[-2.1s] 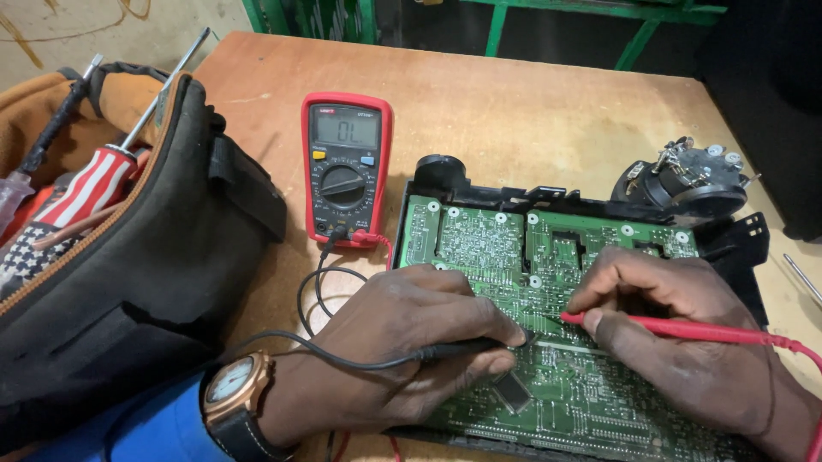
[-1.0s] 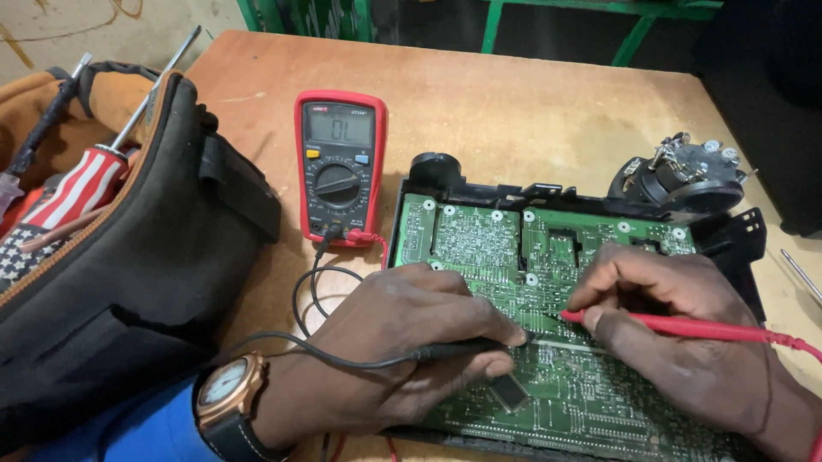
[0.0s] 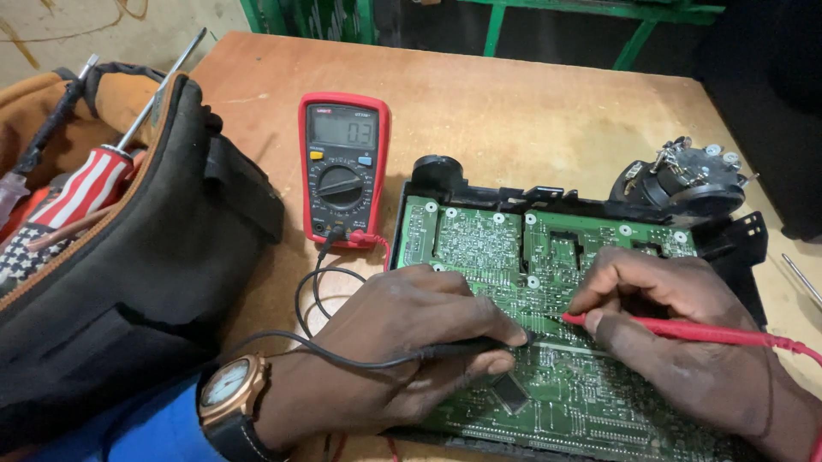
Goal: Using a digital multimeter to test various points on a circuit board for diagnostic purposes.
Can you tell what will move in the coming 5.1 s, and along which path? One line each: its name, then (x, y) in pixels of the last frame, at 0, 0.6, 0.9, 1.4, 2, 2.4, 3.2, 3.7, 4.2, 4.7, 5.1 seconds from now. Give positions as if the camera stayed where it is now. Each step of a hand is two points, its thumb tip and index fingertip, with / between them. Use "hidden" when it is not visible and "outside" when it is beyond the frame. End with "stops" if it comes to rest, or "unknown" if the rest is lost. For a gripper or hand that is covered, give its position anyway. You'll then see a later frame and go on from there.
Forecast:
black multimeter probe: (461, 348) (424, 280) (405, 265) (431, 304) (562, 254) (569, 287) (551, 272) (546, 273) (549, 275) (546, 268) (546, 268)
red multimeter probe: (665, 327) (674, 316) (651, 321) (693, 316) (764, 307) (734, 328) (745, 358) (743, 358) (739, 372) (729, 347) (729, 347)
left hand: (507, 360)/(525, 340) (467, 286)/(481, 292) (451, 267)/(454, 289) (472, 311)/(495, 304) (636, 285)/(609, 285) (627, 313)/(642, 291) (602, 294)/(610, 289) (599, 298)/(607, 296) (600, 300)/(609, 301) (595, 293)/(605, 289) (600, 293)/(605, 290)
right hand: (587, 312)/(577, 325) (592, 307)/(581, 311) (576, 320)/(567, 316) (617, 333)/(613, 302) (674, 304)/(671, 278) (657, 327)/(639, 299) (659, 349)/(658, 341) (657, 352)/(659, 341) (653, 352)/(654, 349) (650, 333)/(654, 317) (653, 338)/(654, 323)

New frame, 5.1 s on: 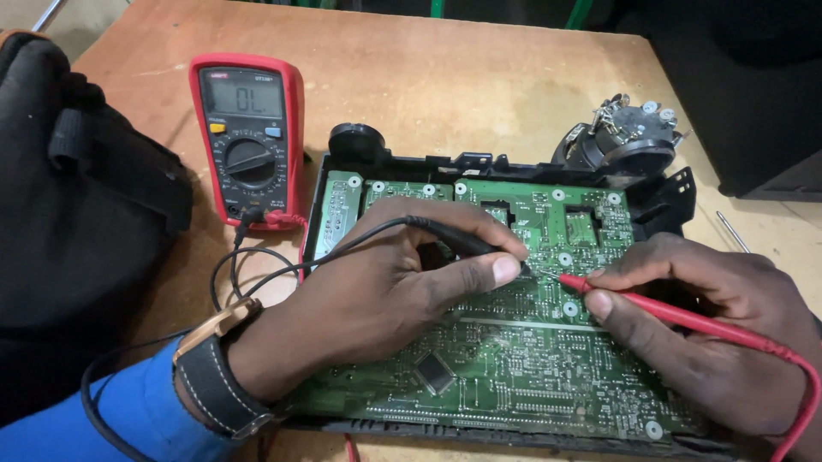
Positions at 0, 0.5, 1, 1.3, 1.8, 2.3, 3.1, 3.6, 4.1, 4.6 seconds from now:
red multimeter probe: (663, 311) (663, 310) (664, 315) (666, 320) (675, 325) (678, 324) (680, 314) (680, 323) (677, 328) (688, 335)
left hand: (519, 265)/(530, 261) (517, 264)/(529, 262) (513, 266)/(525, 261) (516, 272)/(529, 266) (514, 267)/(524, 264) (513, 266)/(525, 265) (514, 260)/(527, 254) (514, 263)/(527, 261) (516, 264)/(526, 266) (519, 279)/(546, 251)
right hand: (590, 306)/(593, 291) (590, 304)/(593, 293) (592, 305)/(592, 290) (587, 311)/(598, 300) (589, 311)/(613, 312) (590, 303)/(611, 309) (595, 293)/(616, 300) (596, 301)/(615, 306) (593, 302)/(616, 310) (602, 308)/(629, 315)

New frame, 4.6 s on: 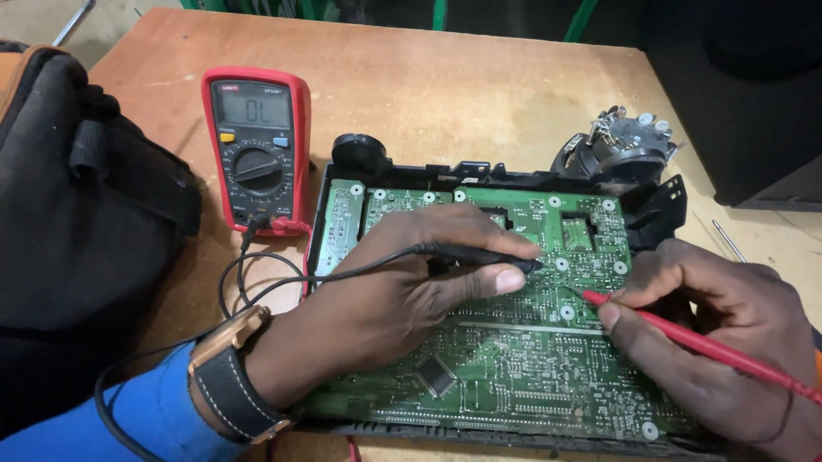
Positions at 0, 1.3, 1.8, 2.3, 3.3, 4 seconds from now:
red multimeter probe: (686, 338) (691, 334) (668, 328) (661, 327) (661, 326) (669, 333)
left hand: (520, 281)/(546, 255) (523, 283)/(546, 267) (522, 269)/(524, 267) (519, 270)/(528, 268) (521, 272)/(532, 275) (518, 263)/(528, 257)
right hand: (602, 311)/(628, 318) (606, 308)/(632, 311) (584, 313)/(588, 287) (580, 319)/(577, 294) (583, 314)/(579, 299) (588, 313)/(581, 299)

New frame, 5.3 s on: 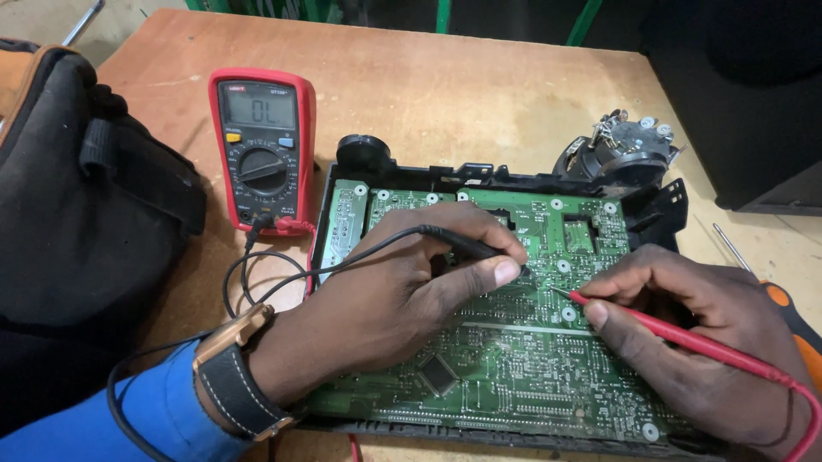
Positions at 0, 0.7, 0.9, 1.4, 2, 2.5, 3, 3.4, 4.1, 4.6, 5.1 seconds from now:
red multimeter probe: (670, 332) (666, 329) (666, 330) (667, 331) (665, 331) (666, 330) (666, 331) (667, 332) (664, 260) (627, 258) (631, 261)
left hand: (517, 262)/(526, 267) (520, 265)/(524, 263) (521, 267)/(524, 266) (519, 266)/(528, 269) (518, 266)/(528, 267) (519, 268)/(528, 267) (520, 269)/(530, 268) (522, 270)/(531, 268) (515, 254)/(532, 243) (500, 244)/(527, 216) (496, 246)/(527, 211)
right hand: (586, 313)/(584, 299) (588, 307)/(580, 295) (588, 307)/(579, 295) (588, 308)/(579, 294) (587, 309)/(580, 299) (588, 309)/(579, 297) (587, 310)/(581, 298) (588, 308)/(578, 301) (609, 270)/(605, 226) (602, 271)/(586, 215) (606, 278)/(588, 223)

